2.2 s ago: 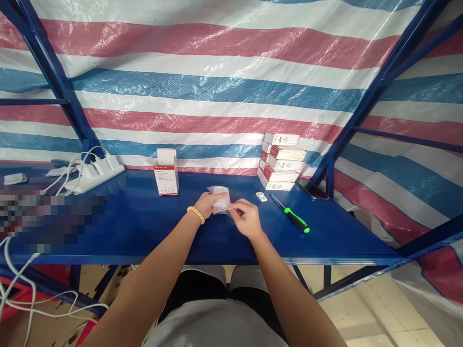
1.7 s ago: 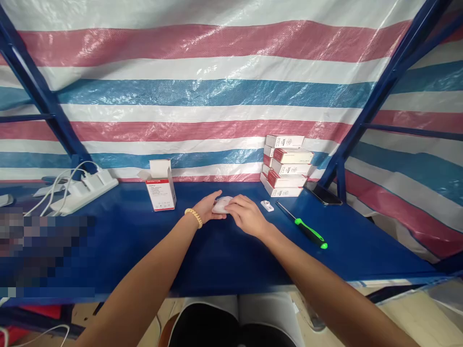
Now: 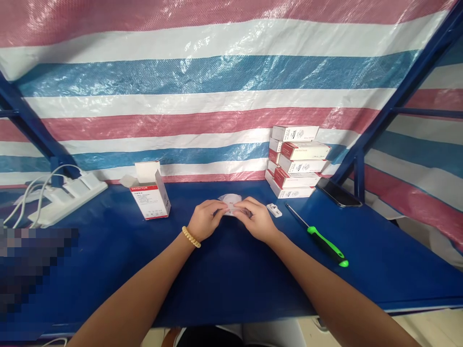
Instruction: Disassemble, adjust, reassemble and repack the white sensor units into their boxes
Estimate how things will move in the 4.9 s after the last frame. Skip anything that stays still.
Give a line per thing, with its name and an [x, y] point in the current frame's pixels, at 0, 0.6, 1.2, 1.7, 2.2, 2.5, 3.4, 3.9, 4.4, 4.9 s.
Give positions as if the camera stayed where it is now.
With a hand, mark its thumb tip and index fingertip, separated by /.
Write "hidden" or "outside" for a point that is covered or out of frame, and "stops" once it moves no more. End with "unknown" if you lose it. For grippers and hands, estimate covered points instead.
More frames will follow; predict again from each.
red and white cardboard box: [151, 198] [151, 198] [151, 198] [151, 198] [151, 198] [162, 185] [214, 202] [224, 213] [226, 211] [225, 207]
white sensor unit: [230, 203] [231, 208] [233, 218] [237, 225] [246, 219] [246, 220] [269, 201] [258, 203] [253, 202] hidden
clear plastic bag: [230, 203] [231, 208] [233, 219] [238, 229] [244, 223] [244, 222] [266, 204] [257, 204] [253, 204] hidden
left hand: [228, 210]/[229, 210] [226, 202]/[227, 206] [228, 217]/[223, 223] [233, 222]/[225, 229] [174, 179]/[126, 179] [179, 192]/[150, 179] [212, 210]/[223, 189] [228, 220]/[240, 202] [236, 220]/[238, 197] [234, 215]/[231, 193]
right hand: [235, 213]/[232, 206] [238, 207]/[238, 213] [235, 219]/[236, 207] [231, 233]/[228, 208] [240, 222]/[243, 205] [239, 221]/[243, 205] [263, 199]/[276, 184] [246, 209]/[261, 188] [244, 210]/[260, 185] [243, 211]/[240, 199]

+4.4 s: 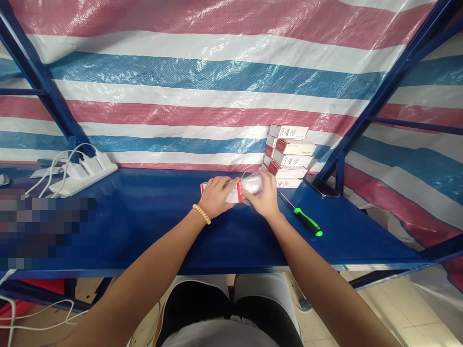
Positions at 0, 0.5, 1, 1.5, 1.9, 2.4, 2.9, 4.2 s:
red and white cardboard box: [227, 191] [227, 187] [224, 182] [221, 182] [231, 190] [235, 185] [239, 196] [238, 203]
small white accessory piece: [267, 194] [267, 194] [267, 194] [265, 183] [244, 191] hidden hidden hidden
left hand: [235, 199]/[238, 179] [234, 195]/[233, 176] [230, 195]/[224, 169] [226, 193]/[218, 166] [231, 196]/[235, 177] [244, 196]/[230, 169] [243, 188]/[228, 172] [239, 181]/[231, 182]
right hand: [242, 189]/[257, 170] [242, 188]/[240, 181] [268, 181]/[267, 180] [263, 183]/[266, 183] [244, 191]/[248, 187] [249, 186]/[244, 178] [246, 186]/[246, 175] [249, 194]/[248, 179]

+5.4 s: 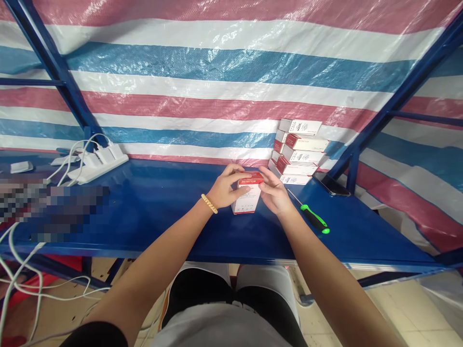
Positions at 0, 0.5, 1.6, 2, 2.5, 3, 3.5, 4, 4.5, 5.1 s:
red and white cardboard box: [247, 194] [249, 189] [270, 165] [331, 127] [304, 129] [310, 130] stops
left hand: [250, 188]/[253, 175] [246, 197]/[243, 167] [236, 178]/[227, 163] [224, 181]/[221, 173] [223, 182]/[222, 176] [223, 186]/[222, 182] [228, 190]/[227, 185] [230, 190]/[229, 185] stops
right hand: [259, 184]/[260, 169] [260, 182]/[259, 175] [274, 169]/[291, 161] [308, 131]/[339, 117] [291, 136]/[307, 126] [290, 162]/[299, 154] [278, 153]/[307, 132] [281, 146]/[281, 147] [288, 139]/[292, 139] [293, 137]/[306, 122]

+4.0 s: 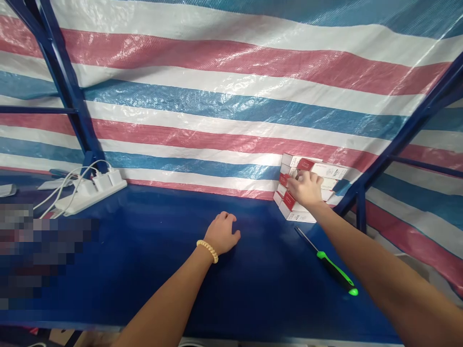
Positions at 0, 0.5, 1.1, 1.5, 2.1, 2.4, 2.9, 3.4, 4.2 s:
right hand: [289, 181]/[288, 181] [295, 176]/[299, 175] [301, 173]/[312, 160] [302, 173]/[307, 161] [293, 200]/[294, 186] [268, 234]/[265, 228] [275, 235]/[272, 235] [303, 180]/[307, 173] [302, 172]/[311, 160]

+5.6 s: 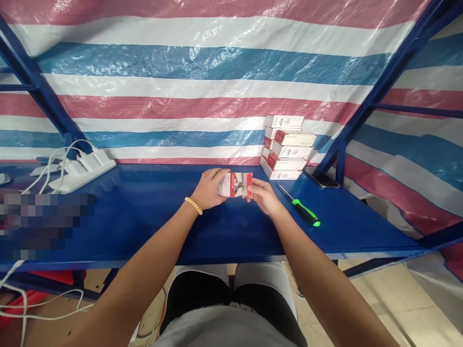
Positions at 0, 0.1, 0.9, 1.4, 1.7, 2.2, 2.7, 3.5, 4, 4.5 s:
red and white cardboard box: [234, 185] [235, 181] [228, 188] [228, 184] [229, 184] [228, 185] [218, 176] [228, 190] [220, 178] hidden
white sensor unit: hidden hidden hidden hidden hidden hidden hidden hidden [245, 175] [248, 186]
clear plastic bag: hidden hidden hidden hidden hidden hidden hidden hidden [246, 175] [246, 188]
small white accessory piece: hidden hidden hidden hidden hidden [247, 184] [260, 189] [257, 189] stops
left hand: [231, 195]/[230, 171] [233, 196]/[228, 169] [234, 197]/[245, 186] [232, 194]/[234, 165] [232, 195]/[236, 172] [232, 195]/[236, 173] [222, 187]/[217, 161] [226, 196]/[237, 176] [220, 188]/[218, 164] unknown
right hand: [245, 185]/[242, 183] [250, 177]/[244, 182] [243, 191]/[240, 186] [242, 189]/[241, 180] [242, 187]/[240, 186] [243, 183]/[249, 188] [264, 179]/[263, 183] [239, 194]/[235, 196] [260, 176]/[261, 180] [264, 173]/[266, 179]

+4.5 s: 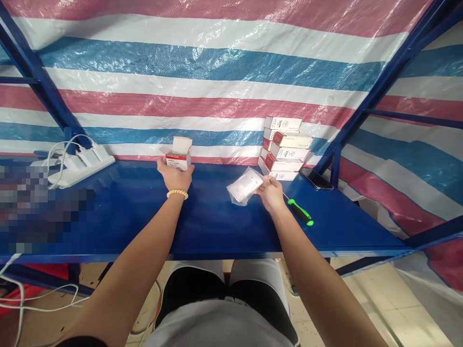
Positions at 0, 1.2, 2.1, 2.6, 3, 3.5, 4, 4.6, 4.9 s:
white sensor unit: [245, 185] [223, 179] [234, 182] [272, 171] [253, 171] [254, 178] [247, 183] [237, 183] [230, 180]
clear plastic bag: [244, 187] [223, 180] [232, 180] [224, 191] [230, 199] [215, 201] [205, 189] [190, 191] [190, 191]
right hand: [261, 173]/[263, 179] [238, 186]/[240, 188] [248, 177]/[246, 183] [283, 174]/[276, 174] [261, 172]/[259, 175] [251, 183]/[252, 177] [245, 189]/[245, 180] [254, 176]/[248, 180] [246, 183]/[247, 181]

